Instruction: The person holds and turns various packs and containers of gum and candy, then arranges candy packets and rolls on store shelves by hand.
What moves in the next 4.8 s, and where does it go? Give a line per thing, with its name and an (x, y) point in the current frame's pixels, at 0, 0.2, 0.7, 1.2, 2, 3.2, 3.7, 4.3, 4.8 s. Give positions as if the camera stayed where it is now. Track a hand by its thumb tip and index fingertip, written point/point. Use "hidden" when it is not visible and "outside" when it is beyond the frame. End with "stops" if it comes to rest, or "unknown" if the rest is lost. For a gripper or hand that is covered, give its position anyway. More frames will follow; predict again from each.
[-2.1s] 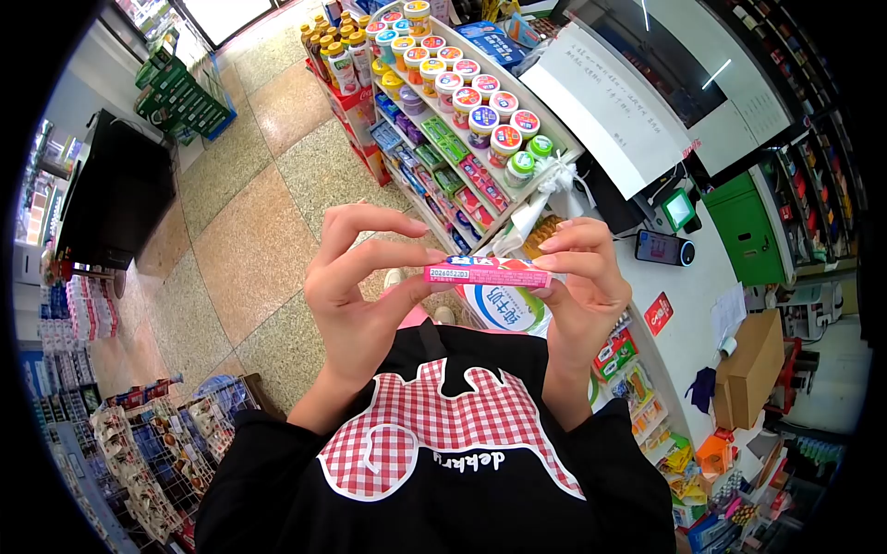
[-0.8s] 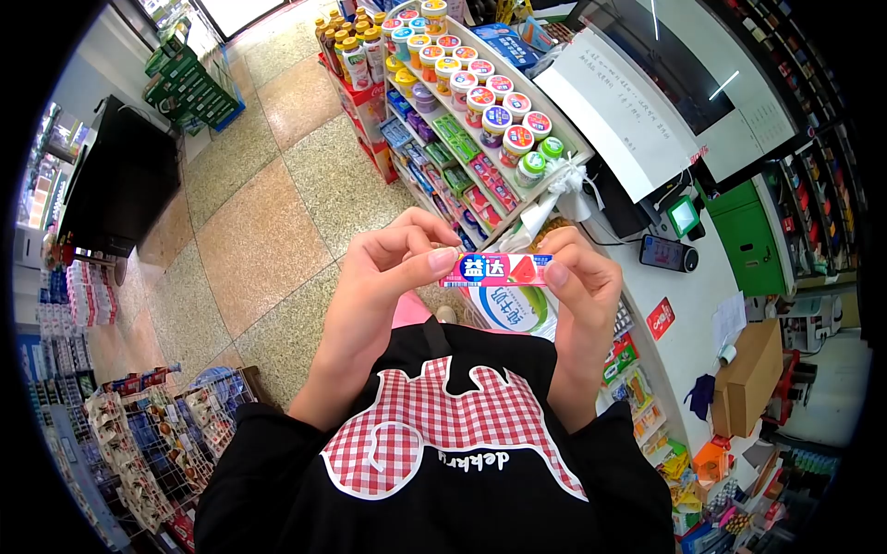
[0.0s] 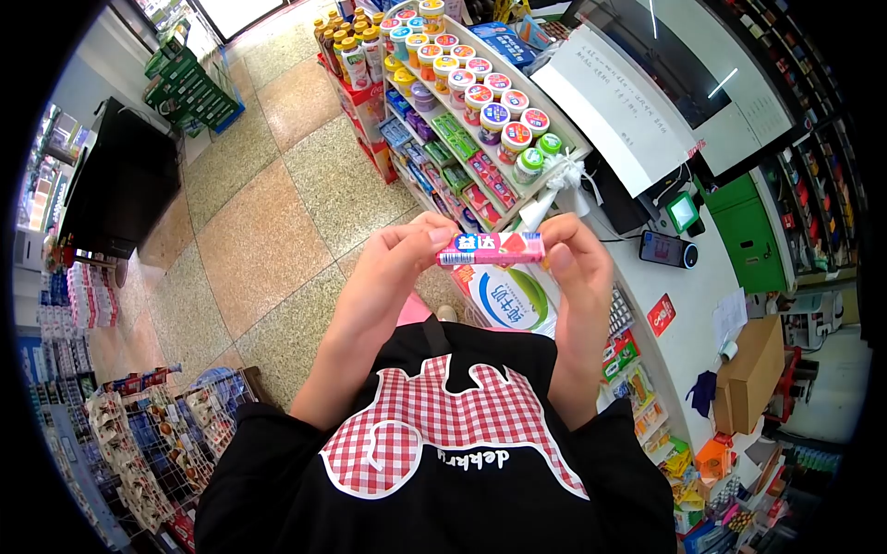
slim pink Extra gum pack: (491, 248) (491, 251) (504, 255) (514, 248) (457, 223) hidden hidden (479, 163) (480, 161)
left hand: (442, 230)/(460, 253) (441, 229)/(462, 251) (462, 260)/(459, 245) (476, 259)/(471, 224) (436, 230)/(431, 207) (472, 168)/(481, 164) (473, 170)/(483, 167) (469, 186)/(484, 169) (468, 192)/(484, 169)
right hand: (543, 252)/(533, 243) (535, 254)/(534, 235) (520, 271)/(527, 251) (529, 264)/(542, 239) (468, 241)/(477, 224) (508, 261)/(526, 242) (511, 260)/(527, 243) (507, 259)/(521, 243) (499, 257)/(510, 239)

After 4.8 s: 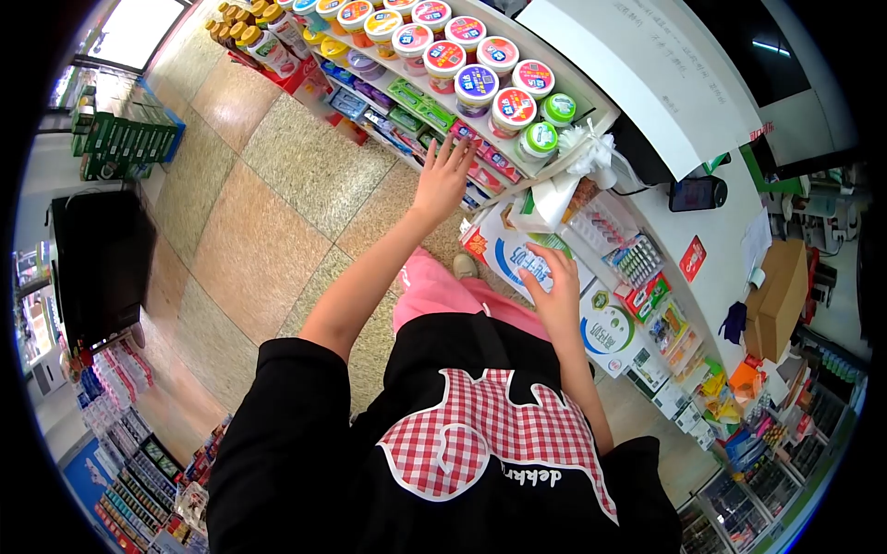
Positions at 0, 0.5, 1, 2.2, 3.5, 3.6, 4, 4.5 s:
green Doublemint gum pack: hidden hidden hidden hidden (450, 313) (461, 350) (480, 428) (475, 443)
left hand: (460, 176)/(473, 144) (461, 173)/(481, 136) (463, 175)/(483, 137) (450, 123)/(419, 96) (387, 323)/(388, 293) (386, 355)/(393, 332) (409, 447)/(410, 430) (407, 458)/(404, 447)
right hand: (522, 275)/(530, 248) (509, 272)/(516, 245) (506, 272)/(512, 245) (512, 267)/(521, 244) (497, 333)/(499, 322) (510, 370)/(508, 356) (538, 437)/(534, 411) (534, 454)/(529, 421)

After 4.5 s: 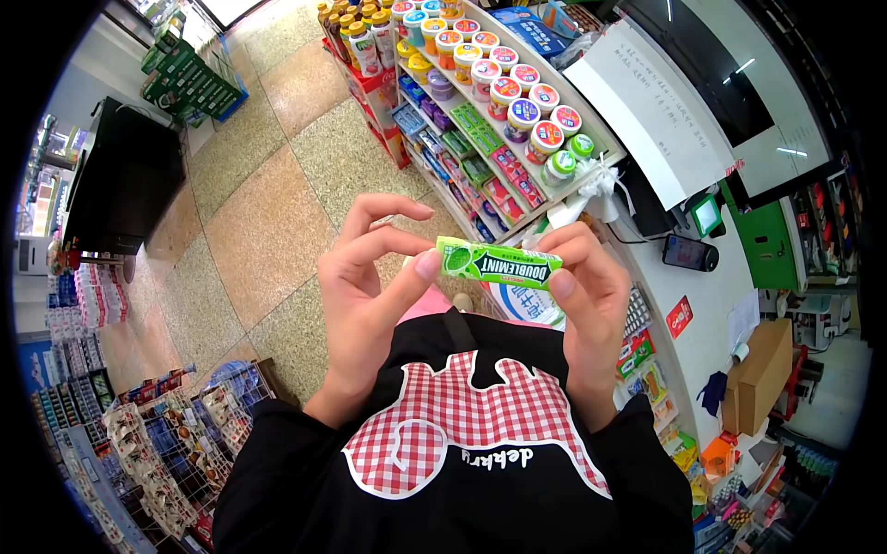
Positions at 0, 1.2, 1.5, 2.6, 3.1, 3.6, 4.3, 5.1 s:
green Doublemint gum pack: (499, 263) (497, 272) (503, 272) (504, 271) (516, 278) (472, 258) (512, 279) (514, 285)
left hand: (439, 263)/(439, 254) (445, 299)/(435, 249) (449, 297)/(442, 249) (452, 292)/(441, 250) (496, 311)/(497, 271) (465, 251)/(456, 229) (467, 290)/(456, 261) (472, 300)/(457, 269)
right hand: (546, 280)/(539, 275) (518, 298)/(539, 250) (524, 296)/(543, 257) (522, 307)/(542, 255) (510, 290)/(527, 238) (492, 314)/(512, 261) (530, 292)/(545, 266) (538, 302)/(555, 272)

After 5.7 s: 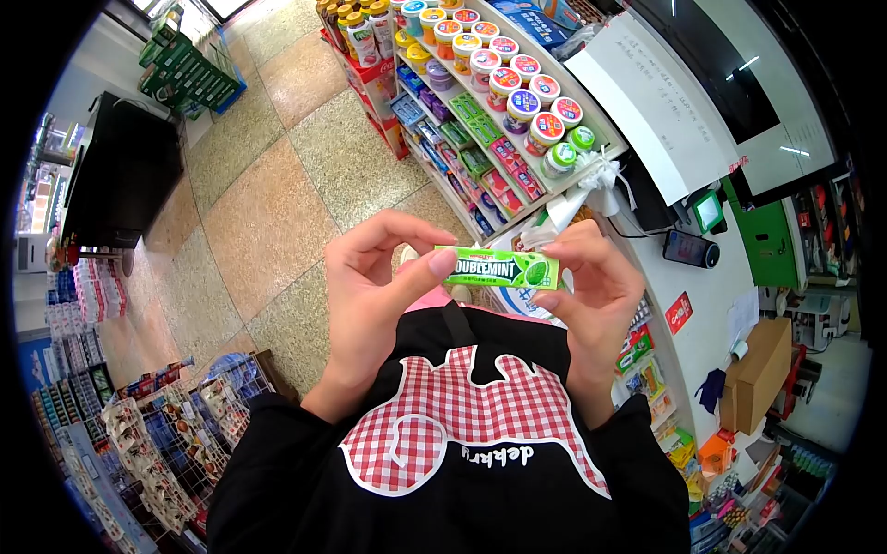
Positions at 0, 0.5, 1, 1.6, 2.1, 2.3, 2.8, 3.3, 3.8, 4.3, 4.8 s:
green Doublemint gum pack: (498, 267) (510, 260) (508, 276) (488, 268) (462, 258) (449, 231) (454, 160) hidden hidden hidden hidden
left hand: (452, 262)/(443, 231) (465, 291)/(460, 236) (461, 301)/(458, 266) (449, 297)/(435, 245) (425, 277)/(415, 236) (419, 243)/(417, 207) (444, 168)/(452, 152) (468, 136)/(481, 127) (476, 130)/(492, 117) (484, 132)/(467, 113) (473, 132)/(482, 118)
right hand: (520, 303)/(542, 246) (542, 292)/(555, 241) (555, 286)/(555, 254) (515, 296)/(543, 270) (488, 280)/(494, 240) (476, 257)/(478, 225) (472, 201)/(491, 164) (489, 233)/(510, 216) (492, 240)/(513, 226) (492, 233)/(511, 217) (494, 232)/(514, 214)

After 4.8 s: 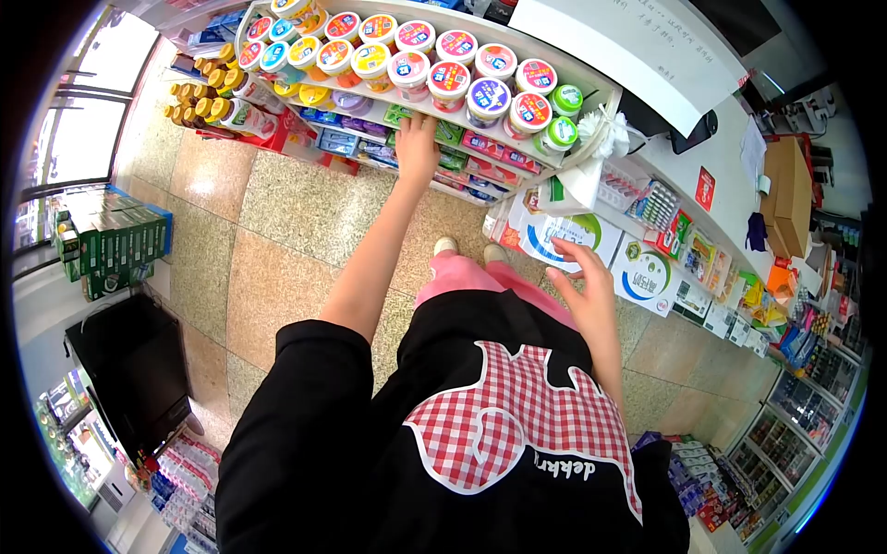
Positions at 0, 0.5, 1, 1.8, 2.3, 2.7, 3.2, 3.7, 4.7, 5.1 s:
flat pink Extra watermelon gum box: hidden hidden hidden hidden hidden hidden (499, 168) (502, 170) (475, 278) (468, 318)
left hand: (432, 139)/(432, 120) (444, 140)/(445, 127) (448, 143)/(449, 124) (433, 192)/(426, 170) (422, 225)/(411, 208) (431, 257)/(426, 242) (418, 258)/(414, 242) (428, 257)/(425, 240) (413, 301)/(419, 288) (401, 346)/(409, 335)
right hand: (549, 272)/(555, 240) (547, 277)/(553, 246) (524, 280)/(529, 248) (476, 281)/(476, 251) (444, 213)/(446, 202) (487, 181)/(493, 178) (479, 169)/(481, 170) (488, 165)/(491, 171) (512, 320)/(514, 309) (507, 369)/(517, 350)

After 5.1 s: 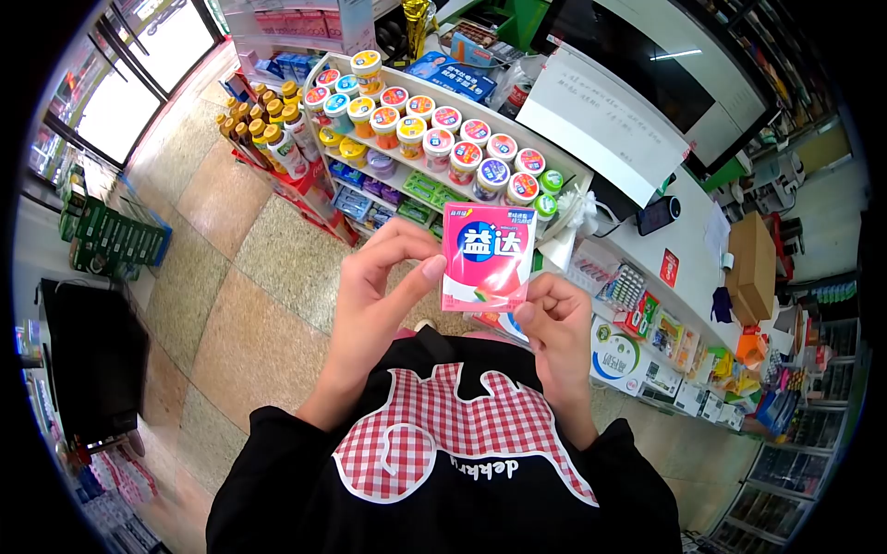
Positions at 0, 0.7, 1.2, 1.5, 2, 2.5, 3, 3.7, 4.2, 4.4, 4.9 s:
flat pink Extra watermelon gum box: (488, 258) (480, 269) (461, 291) (466, 283) (485, 281) (505, 288) (487, 274) (484, 282) (494, 291) (496, 294) (496, 301)
left hand: (443, 268)/(446, 266) (431, 282)/(452, 250) (418, 316)/(473, 249) (464, 331)/(473, 246) (492, 345)/(441, 217) (488, 351)/(464, 226) (472, 326)/(436, 213) (468, 336)/(442, 225) (474, 342)/(454, 234) (477, 346)/(458, 237) (478, 354)/(457, 242)
right hand: (510, 303)/(516, 300) (503, 315)/(507, 311) (495, 321)/(487, 316) (483, 325)/(481, 281) (502, 344)/(464, 282) (559, 324)/(443, 277) (521, 315)/(456, 263) (488, 357)/(519, 221) (494, 368)/(533, 232) (497, 371)/(536, 236) (500, 380)/(535, 240)

